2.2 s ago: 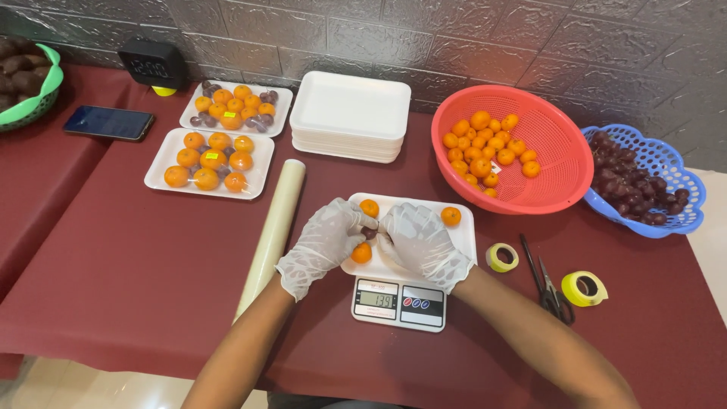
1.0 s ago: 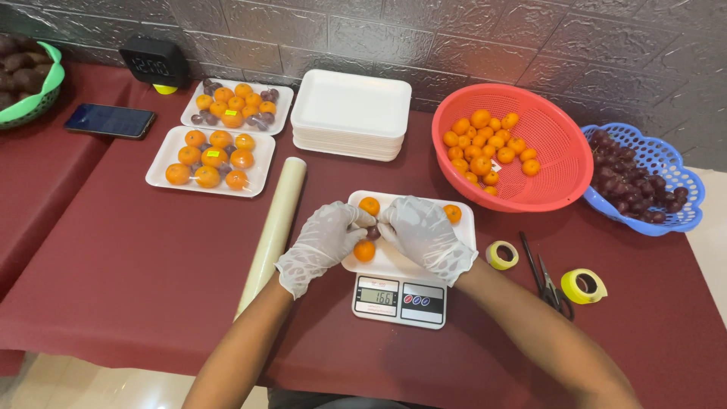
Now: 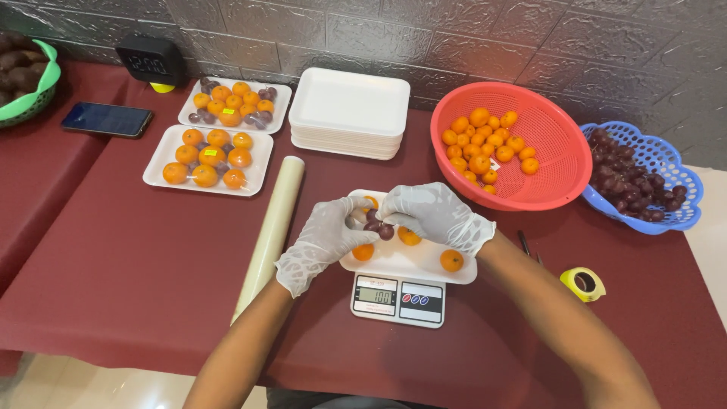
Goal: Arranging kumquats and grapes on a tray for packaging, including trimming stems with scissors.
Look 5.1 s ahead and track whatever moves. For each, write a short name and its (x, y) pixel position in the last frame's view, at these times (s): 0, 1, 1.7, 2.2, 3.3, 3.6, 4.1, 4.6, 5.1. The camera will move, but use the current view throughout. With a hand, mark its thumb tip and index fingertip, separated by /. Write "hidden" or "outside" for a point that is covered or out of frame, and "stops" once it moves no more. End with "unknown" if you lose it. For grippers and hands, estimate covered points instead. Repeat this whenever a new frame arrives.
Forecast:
left hand: (376, 241)/(373, 209) (383, 243)/(378, 220) (377, 244)/(376, 222) (375, 241)/(375, 225) (424, 164)/(426, 152) (524, 162)/(526, 149) (613, 151)/(606, 150) (605, 168)/(604, 167) (604, 163)/(606, 159)
right hand: (387, 218)/(383, 214) (389, 227)/(387, 222) (387, 231)/(390, 225) (388, 232)/(390, 226) (460, 178)/(457, 161) (570, 154)/(572, 133) (681, 161)/(683, 145) (613, 178)/(614, 169) (624, 169)/(624, 165)

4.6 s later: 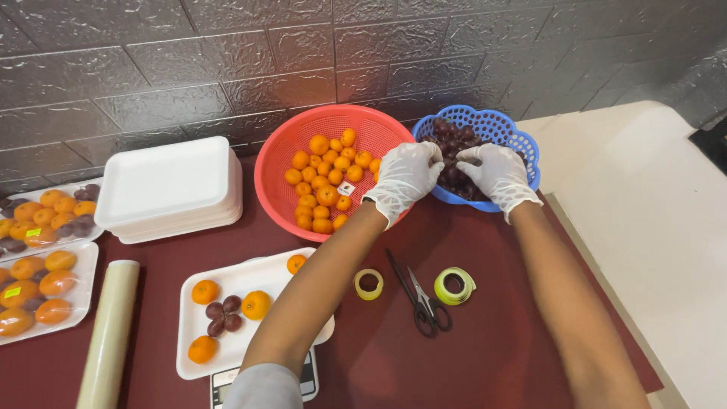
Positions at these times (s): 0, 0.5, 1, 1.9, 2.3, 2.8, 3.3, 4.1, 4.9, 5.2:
sprig of dark red grapes: hidden (454, 158) (450, 154) (430, 194) (427, 190) (433, 190) (435, 189) (434, 194) (417, 191) (416, 194)
left hand: (438, 166)/(438, 164) (438, 160)/(440, 155) (427, 143)/(435, 141) (419, 164)/(440, 168) (414, 162)/(435, 169) (416, 163)/(448, 182) (432, 166)/(448, 169) (427, 167)/(445, 177) (409, 161)/(435, 168) (408, 163)/(436, 168)
right hand: (461, 166)/(462, 156) (466, 155)/(466, 150) (462, 144)/(460, 136) (431, 187)/(426, 178) (434, 181)/(428, 165) (441, 168)/(436, 165) (442, 175)/(437, 173) (437, 179)/(432, 179) (458, 211)/(452, 195) (452, 242)/(448, 229)

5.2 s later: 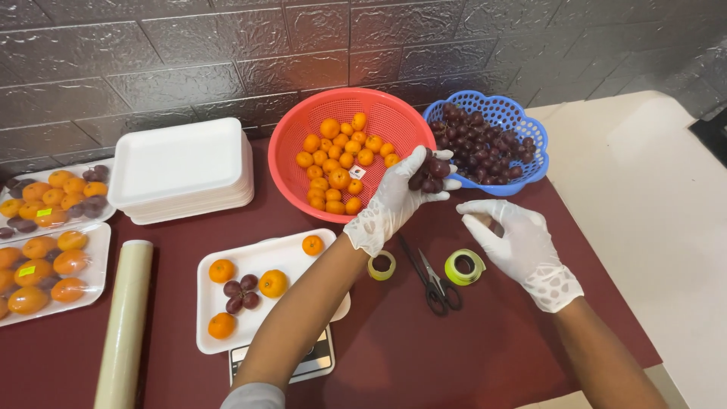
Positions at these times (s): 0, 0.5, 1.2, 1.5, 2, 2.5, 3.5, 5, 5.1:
black-handled scissors: (436, 286) (434, 283) (439, 280) (455, 269) (478, 217) (465, 212) (470, 211) (459, 273) (449, 278)
left hand: (424, 142)/(450, 149) (423, 142)/(448, 149) (425, 143)/(450, 149) (421, 141)/(447, 150) (428, 148)/(445, 157) (430, 149)/(447, 156) (434, 150)/(447, 159) (416, 147)/(430, 158) (416, 149)/(432, 159)
right hand: (467, 221)/(463, 208) (441, 298)/(443, 278) (438, 298)/(441, 272) (458, 290)/(451, 259) (484, 235)/(469, 210) (461, 216)/(458, 212) (468, 212)/(463, 208) (460, 289)/(469, 277) (453, 292)/(461, 284)

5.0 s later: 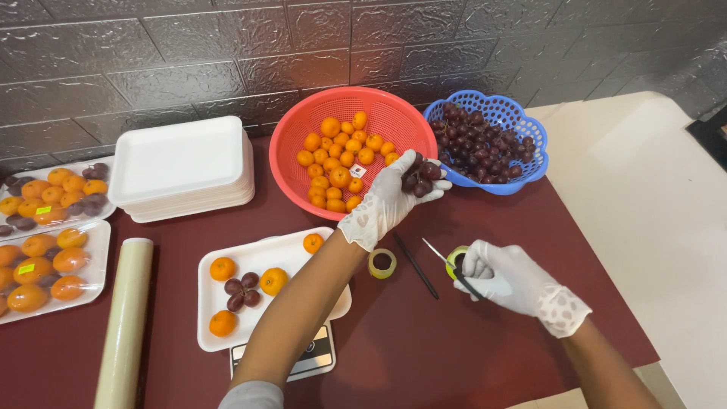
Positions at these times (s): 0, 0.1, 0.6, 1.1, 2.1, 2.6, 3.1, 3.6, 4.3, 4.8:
sprig of dark red grapes: (421, 176) (420, 177) (421, 174) (423, 183) (429, 170) (429, 170) (430, 172) (414, 181) (318, 222) (303, 258)
black-handled scissors: (457, 272) (447, 277) (433, 281) stops
left hand: (413, 147)/(428, 158) (414, 148)/(430, 158) (414, 146)/(427, 158) (420, 150)/(428, 161) (421, 151)/(438, 159) (424, 155)/(441, 158) (426, 161)/(439, 160) (411, 170)/(427, 165) (316, 210)/(327, 194) (288, 264)/(290, 247)
right hand: (458, 287)/(467, 276) (451, 291)/(459, 283) (436, 290)/(441, 283) (431, 178)/(428, 169) (481, 154)/(482, 154) (469, 165)/(470, 166) (446, 160)/(436, 147) (418, 175)/(410, 164) (318, 217)/(314, 206) (304, 253)/(301, 247)

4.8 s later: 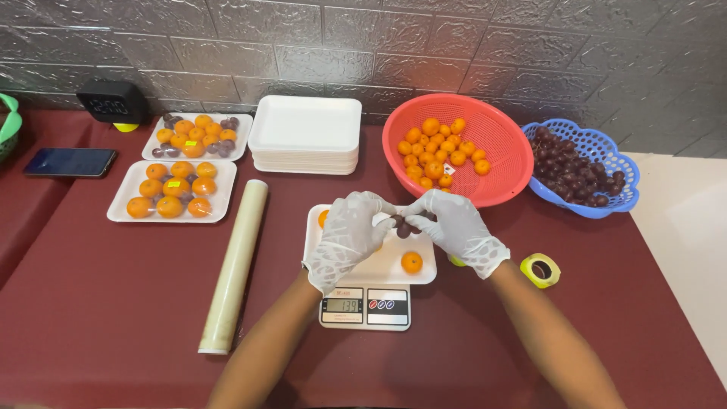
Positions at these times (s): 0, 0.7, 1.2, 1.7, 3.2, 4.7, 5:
sprig of dark red grapes: (406, 226) (402, 241) (403, 242) (403, 243) (405, 243) (401, 238) (401, 238)
left hand: (393, 227)/(396, 214) (388, 240)/(390, 232) (389, 241)/(389, 232) (388, 241)/(387, 235) (399, 246)/(394, 237) (372, 220)/(372, 209) (369, 224)/(366, 215)
right hand: (408, 221)/(406, 215) (401, 237)/(400, 229) (399, 238)/(399, 231) (410, 237)/(407, 224) (411, 237)/(415, 232) (419, 226)/(417, 216) (416, 224)/(412, 211)

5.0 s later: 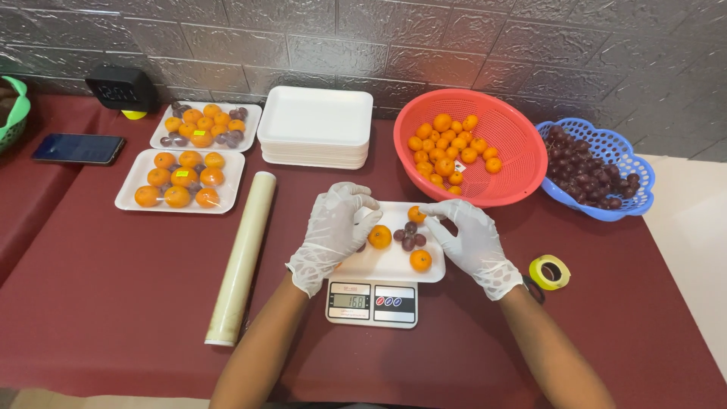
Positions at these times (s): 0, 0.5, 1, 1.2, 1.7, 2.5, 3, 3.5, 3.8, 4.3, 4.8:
red grape bunch with pale stem: hidden hidden hidden hidden hidden hidden hidden (563, 155) (570, 153) (548, 152) (527, 147)
left hand: (378, 220)/(376, 211) (379, 218)/(378, 205) (431, 209)/(433, 190) (474, 205)/(475, 189) (532, 176)/(536, 162) (541, 161)/(532, 150) (542, 156)/(533, 146) (543, 147)/(560, 142) (552, 149)/(566, 135) (554, 176)/(556, 139) (537, 173)/(536, 136)
right hand: (426, 222)/(423, 208) (426, 226)/(425, 215) (459, 221)/(456, 200) (496, 214)/(498, 190) (608, 163)/(605, 149) (552, 148)/(550, 143) (551, 151)/(550, 148) (574, 148)/(570, 142) (584, 147)/(579, 138) (562, 145)/(558, 136) (542, 143)/(542, 128)

